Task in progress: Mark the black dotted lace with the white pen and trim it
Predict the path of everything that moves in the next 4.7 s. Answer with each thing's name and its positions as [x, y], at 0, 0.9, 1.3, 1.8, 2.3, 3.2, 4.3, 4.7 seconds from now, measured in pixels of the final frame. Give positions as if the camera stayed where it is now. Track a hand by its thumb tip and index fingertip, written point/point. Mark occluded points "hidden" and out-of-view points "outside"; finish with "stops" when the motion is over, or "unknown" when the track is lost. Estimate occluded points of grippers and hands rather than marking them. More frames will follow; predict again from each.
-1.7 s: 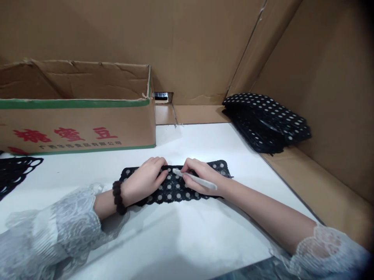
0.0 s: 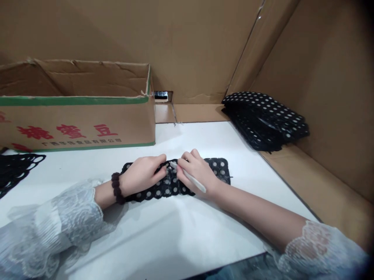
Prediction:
white pen: [189, 177] [196, 173] [190, 177] [191, 168] [194, 173] [190, 189] [197, 166] [196, 167]
black dotted lace strip: [172, 180] [168, 183] [168, 179] [171, 179] [167, 183] [167, 185] [164, 184] [164, 183]
left hand: [166, 168]/[162, 170] [166, 176]/[163, 177] [167, 173]/[162, 176] [168, 173]/[160, 177] [166, 188]/[158, 172] [167, 184]/[159, 187] [165, 169]/[162, 170] [164, 166]/[165, 167]
right hand: [178, 168]/[180, 172] [182, 170]/[186, 183] [177, 170]/[181, 180] [175, 167]/[180, 176] [178, 173]/[180, 175] [173, 182]/[176, 182] [181, 165]/[183, 165] [182, 166]/[182, 167]

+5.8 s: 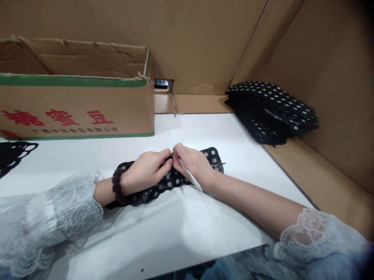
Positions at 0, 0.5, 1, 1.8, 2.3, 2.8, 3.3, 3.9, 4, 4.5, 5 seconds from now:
white pen: [189, 173] [198, 160] [192, 170] [199, 163] [195, 177] [191, 177] [195, 165] [193, 174] [190, 177] [194, 170] [206, 152]
black dotted lace strip: [169, 175] [164, 176] [165, 176] [162, 171] [163, 173] [164, 172] [163, 171] [163, 171] [163, 170] [162, 170] [164, 167]
left hand: [171, 161]/[170, 163] [170, 168]/[163, 165] [172, 169]/[168, 169] [162, 174]/[159, 163] [160, 173]/[159, 175] [165, 171]/[159, 177] [163, 182]/[154, 177] [166, 178]/[156, 180] [166, 178]/[155, 182] [158, 176]/[152, 169] [170, 151]/[168, 150]
right hand: [175, 158]/[176, 159] [182, 159]/[186, 158] [176, 164]/[178, 164] [181, 163]/[184, 160] [177, 173]/[180, 169] [174, 169]/[179, 169] [180, 166]/[185, 161] [172, 173]/[181, 172] [171, 174]/[179, 173] [176, 167]/[182, 166] [184, 146]/[192, 144]

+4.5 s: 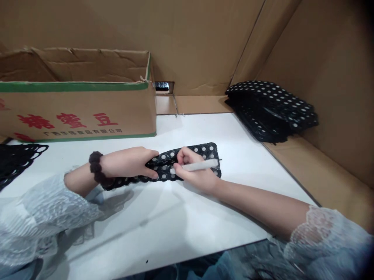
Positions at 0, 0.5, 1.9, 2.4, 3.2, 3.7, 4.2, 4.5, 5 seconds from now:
white pen: [195, 166] [206, 149] [200, 152] [192, 159] [201, 159] [191, 165] [198, 159] [198, 159] [191, 163]
left hand: [161, 173]/[155, 167] [172, 149]/[170, 149] [171, 147]/[171, 149] [173, 151]/[173, 154] [172, 159]/[165, 161] [170, 156]/[162, 160] [171, 154]/[164, 158] stops
right hand: [178, 164]/[183, 163] [185, 144]/[193, 142] [181, 149]/[188, 157] [177, 150]/[185, 158] [182, 157]/[193, 166] [175, 153]/[182, 161] [179, 153]/[188, 164] [179, 153]/[189, 164] [174, 153]/[182, 161]

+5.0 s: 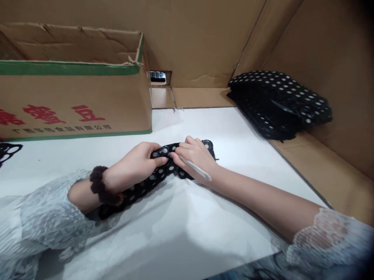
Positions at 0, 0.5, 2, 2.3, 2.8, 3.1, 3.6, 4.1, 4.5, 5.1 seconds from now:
white pen: [192, 166] [208, 162] [198, 159] [198, 155] [196, 145] [194, 148] [193, 147] stops
black dotted lace strip: [164, 166] [164, 167] [160, 171] [160, 170] [160, 165] [156, 164] stops
left hand: [169, 158]/[164, 161] [169, 156]/[163, 154] [168, 168]/[153, 162] [167, 169]/[160, 148] [161, 181]/[155, 177] [157, 178]/[158, 180] [165, 175]/[159, 175] stops
right hand: [172, 154]/[182, 163] [184, 152]/[184, 154] [178, 161]/[184, 159] [175, 166]/[184, 160] [181, 153]/[184, 150] [181, 155]/[188, 150] [182, 154]/[188, 152] [184, 154]/[189, 150] [182, 156]/[187, 152] [183, 152]/[189, 150]

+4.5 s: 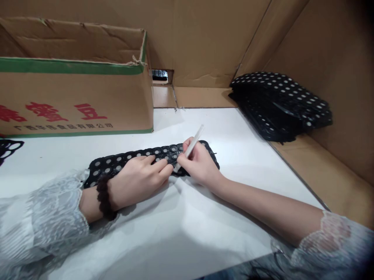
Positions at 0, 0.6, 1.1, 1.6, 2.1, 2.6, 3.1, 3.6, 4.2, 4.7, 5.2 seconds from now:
white pen: [189, 149] [191, 147] [200, 142] [204, 141] [209, 143] [206, 148] [193, 158] [207, 147] [194, 157] [221, 150] [209, 154]
black dotted lace strip: [157, 161] [157, 160] [165, 165] [167, 167] [165, 169] [164, 169] [166, 165] [162, 167] [165, 166] [164, 168] [163, 172]
left hand: [165, 173]/[159, 176] [166, 174]/[158, 175] [172, 148]/[170, 144] [168, 150]/[175, 143] [176, 148]/[178, 147] [175, 148]/[174, 147] [172, 149]/[172, 150] [174, 151]/[173, 145] [170, 153]/[167, 146] [176, 155]/[176, 145] [180, 171]/[173, 155]
right hand: [183, 156]/[187, 152] [183, 152]/[189, 150] [189, 141]/[192, 144] [193, 142]/[190, 147] [196, 143]/[194, 149] [192, 146]/[192, 150] [184, 150]/[184, 150] [192, 148]/[195, 156] [184, 151]/[186, 156] [202, 147]/[205, 156] [195, 157]/[200, 164]

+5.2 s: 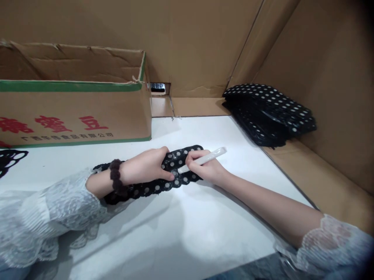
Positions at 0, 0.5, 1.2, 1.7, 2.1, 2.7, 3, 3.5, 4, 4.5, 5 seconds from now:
white pen: [202, 160] [200, 162] [199, 155] [197, 161] [197, 160] [197, 158] [195, 156] [215, 142] [205, 146] [205, 148] [206, 150]
black dotted lace strip: [160, 177] [157, 181] [163, 173] [155, 167] [155, 166] [155, 166] [154, 166] [161, 169] [161, 174] [163, 176] [163, 177]
left hand: [175, 176]/[169, 161] [174, 176]/[168, 176] [173, 171]/[168, 156] [170, 181]/[164, 185] [172, 181]/[166, 183] [170, 176]/[168, 182] [173, 174]/[167, 180] [178, 186]/[169, 186] [176, 161]/[178, 156] [176, 158]/[181, 156] [181, 158]/[182, 157]
right hand: [189, 163]/[194, 169] [185, 164]/[189, 171] [188, 158]/[191, 156] [188, 166]/[193, 163] [187, 166]/[193, 164] [187, 165]/[193, 163] [184, 168]/[189, 165] [203, 141]/[207, 144] [196, 150]/[194, 146] [195, 151]/[191, 155] [197, 152]/[194, 159]

